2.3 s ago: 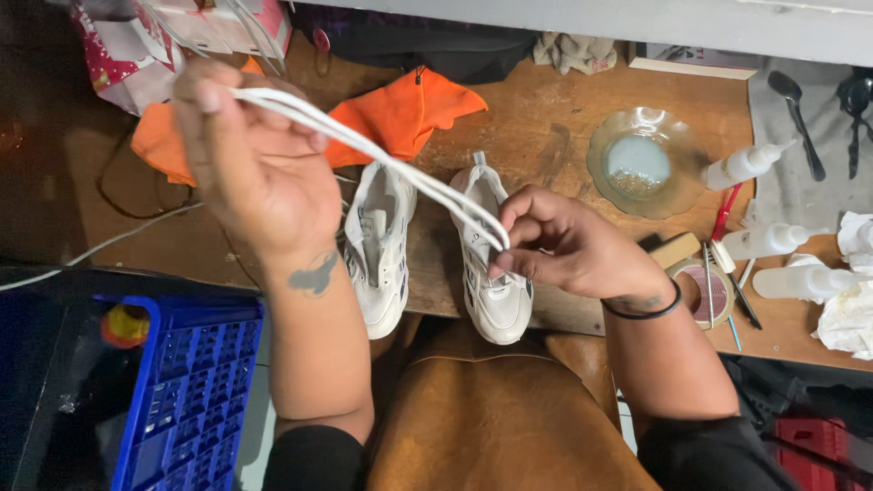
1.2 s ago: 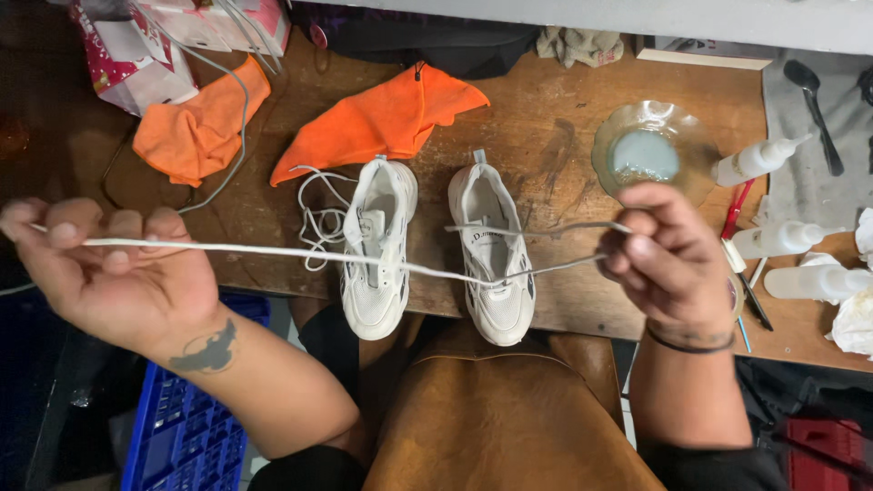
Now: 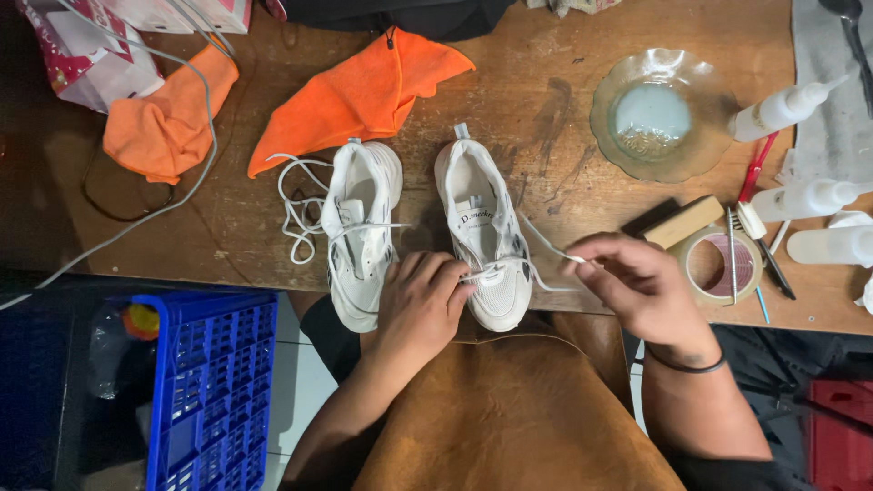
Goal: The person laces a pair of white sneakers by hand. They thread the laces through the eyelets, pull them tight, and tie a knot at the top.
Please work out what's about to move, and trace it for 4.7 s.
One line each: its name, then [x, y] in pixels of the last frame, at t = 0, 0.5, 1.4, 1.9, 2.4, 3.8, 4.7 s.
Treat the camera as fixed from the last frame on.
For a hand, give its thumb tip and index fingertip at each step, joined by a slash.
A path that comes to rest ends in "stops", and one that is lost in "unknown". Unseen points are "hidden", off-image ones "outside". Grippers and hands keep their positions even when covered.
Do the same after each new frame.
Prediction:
white shoelace: [507, 265] [528, 257] [513, 262] [513, 263] [508, 264] [480, 262] [419, 263]
left hand: [471, 286]/[465, 269] [484, 231]/[494, 216] [494, 252]/[493, 232] [496, 251]/[499, 253] [497, 254]/[505, 248] [415, 226]/[426, 222] [238, 258]/[226, 243]
right hand: [580, 272]/[568, 258] [574, 270]/[574, 261] [540, 271]/[541, 256] [530, 264]/[528, 257] [526, 266]/[525, 262] [514, 273]/[514, 271] [497, 269]/[491, 258]

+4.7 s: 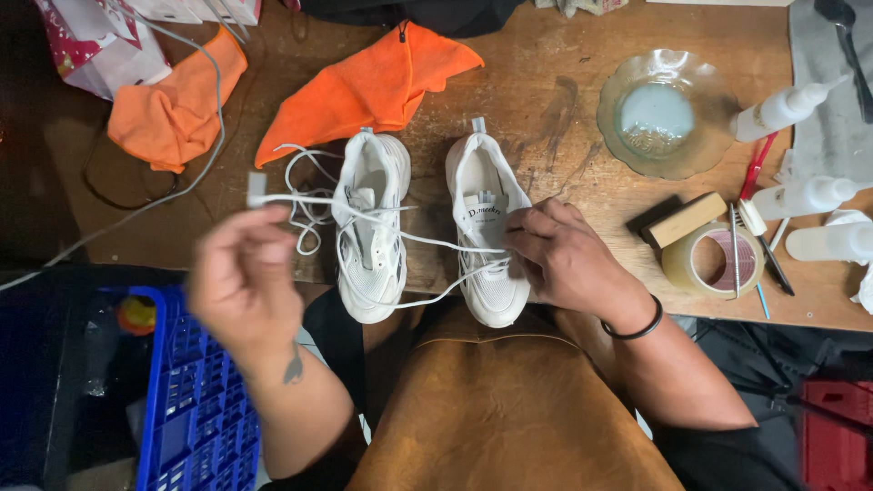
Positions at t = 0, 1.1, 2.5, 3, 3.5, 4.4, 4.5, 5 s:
white shoelace: [436, 245] [472, 257] [562, 217] [588, 223] [598, 236] [502, 257] [502, 257] [511, 252]
left hand: [257, 234]/[243, 220] [467, 241]/[467, 238] [490, 267]/[486, 261] [486, 250]/[486, 258] [499, 242]/[503, 226] [505, 223]/[499, 234] [500, 224]/[500, 234] [513, 227]/[505, 222]
right hand: [507, 258]/[501, 247] [491, 243]/[487, 240] [769, 165]/[758, 178] outside outside [525, 231]/[526, 223] stops

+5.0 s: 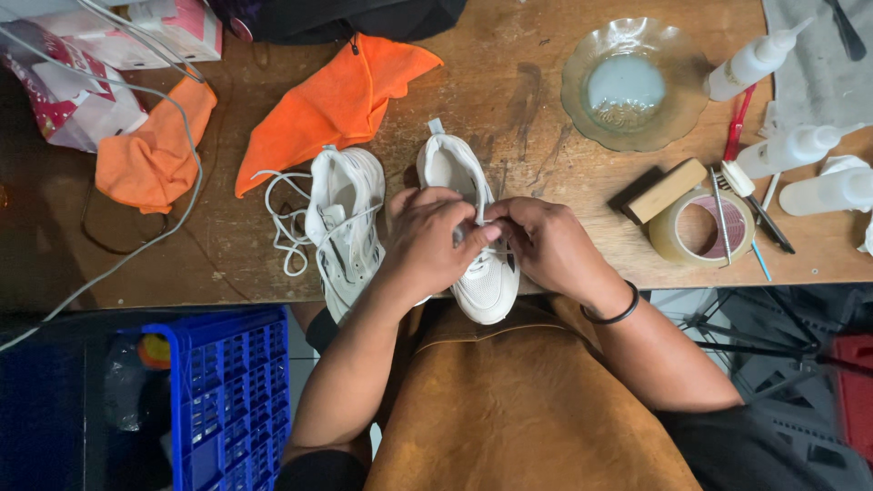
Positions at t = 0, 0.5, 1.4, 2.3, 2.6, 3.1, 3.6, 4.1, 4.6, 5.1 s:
white sneaker: [471, 226] [471, 226] [469, 227] [481, 228] [482, 229] [490, 228] stops
white shoelace: [484, 248] [477, 249] [477, 249] [437, 224] [419, 232] [508, 232] [511, 225] [479, 253] stops
left hand: [483, 223]/[477, 219] [473, 217]/[469, 226] [464, 221]/[464, 229] [208, 230]/[219, 221] [292, 275]/[310, 258] [473, 227]/[483, 218] [472, 229]/[470, 203] [466, 231]/[458, 210] stops
right hand: [494, 221]/[489, 218] [500, 222]/[495, 212] [505, 211]/[476, 210] [509, 216]/[506, 217] [502, 228]/[492, 213] [656, 207]/[662, 203] [609, 199]/[617, 184] [487, 219]/[486, 219] [487, 225]/[484, 217] [489, 221]/[487, 209]

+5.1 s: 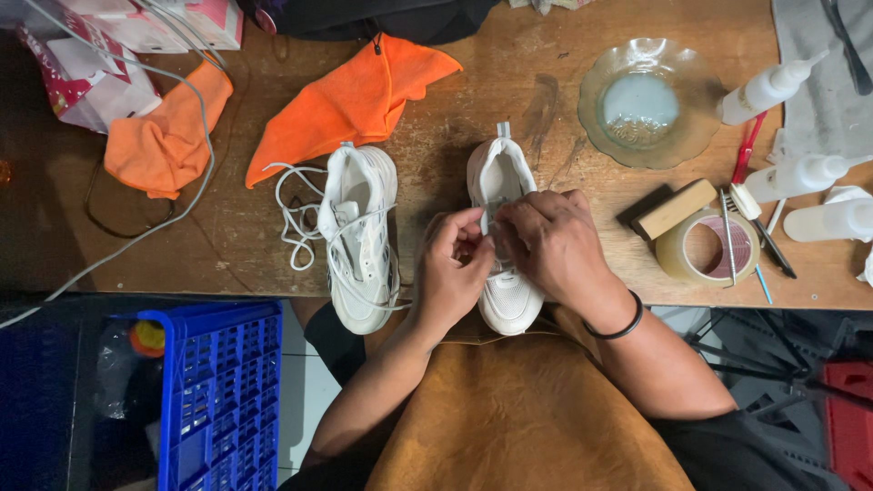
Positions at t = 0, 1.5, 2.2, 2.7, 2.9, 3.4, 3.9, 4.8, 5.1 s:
white shoelace: [496, 259] [489, 235] [465, 225] [466, 232] [468, 237] [479, 273] [438, 270] [469, 279] [472, 279]
left hand: [485, 239]/[475, 211] [421, 221]/[427, 235] [272, 202]/[257, 214] [263, 195]/[281, 216] [331, 209]/[348, 213] [462, 302]/[460, 290] [226, 256]/[211, 225] [452, 327]/[471, 316] [476, 315]/[480, 301]
right hand: [503, 228]/[503, 216] [525, 200]/[529, 218] [508, 232]/[509, 234] [511, 229]/[532, 241] [513, 228]/[529, 241] [502, 250]/[505, 251] [656, 487]/[628, 469] [491, 315]/[484, 311] [489, 318]/[485, 312]

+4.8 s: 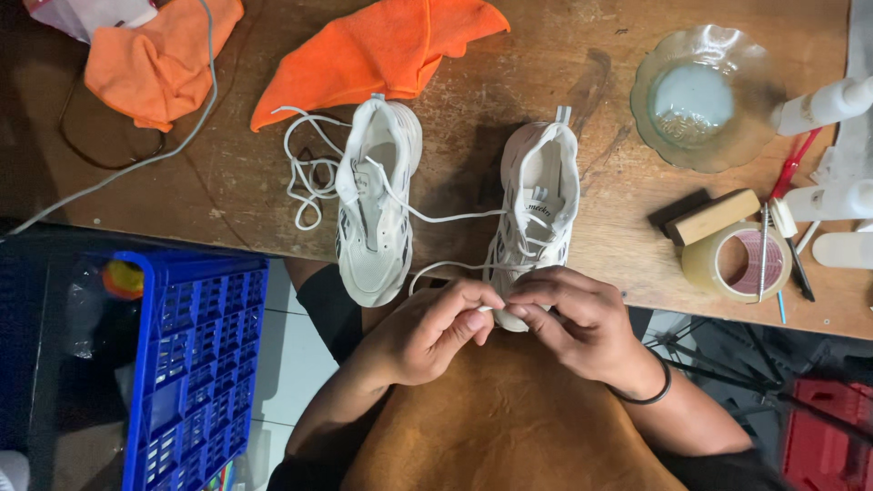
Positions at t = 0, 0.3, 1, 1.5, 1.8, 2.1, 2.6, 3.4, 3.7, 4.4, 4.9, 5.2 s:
white shoelace: [502, 266] [500, 265] [513, 257] [514, 256] [515, 255] [516, 254] [518, 253] [520, 254] [518, 257] [520, 247] [542, 250] [579, 252]
left hand: [478, 316]/[499, 306] [499, 304]/[506, 289] [495, 255]/[495, 255] [500, 257]/[499, 253] [497, 259]/[497, 255] [501, 259]/[498, 259] [503, 258]/[499, 257] [515, 247]/[512, 257] [513, 247]/[509, 252] [518, 260]/[519, 252] [536, 268]/[519, 263] [525, 261]/[519, 266]
right hand: [520, 307]/[513, 302] [513, 308]/[509, 302] [546, 253]/[542, 249] [543, 254]/[535, 245] [541, 253]/[535, 245] [541, 255]/[534, 247] [540, 255]/[532, 249] [530, 255]/[529, 249] [533, 250]/[534, 244] [539, 252]/[545, 246] [550, 251]/[554, 237] [812, 217]/[784, 225]

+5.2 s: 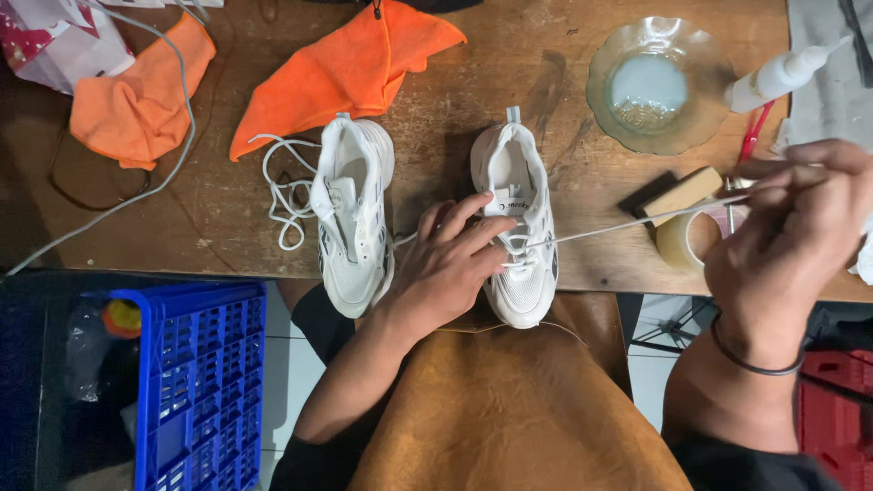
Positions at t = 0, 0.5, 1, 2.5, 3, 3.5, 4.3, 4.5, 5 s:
white shoelace: [546, 243] [520, 248] [564, 239] [592, 249] [531, 247] stops
left hand: [496, 257]/[492, 263] [495, 254]/[495, 258] [490, 251]/[490, 254] [511, 247]/[509, 250] [515, 253]/[515, 242] stops
right hand: [751, 185]/[728, 195] [538, 253]/[537, 237] [755, 192]/[743, 200] [837, 214]/[854, 248] [554, 257]/[556, 251] [552, 253]/[549, 246] [542, 249]/[541, 248] [539, 248]/[538, 242] [535, 243]/[536, 242]

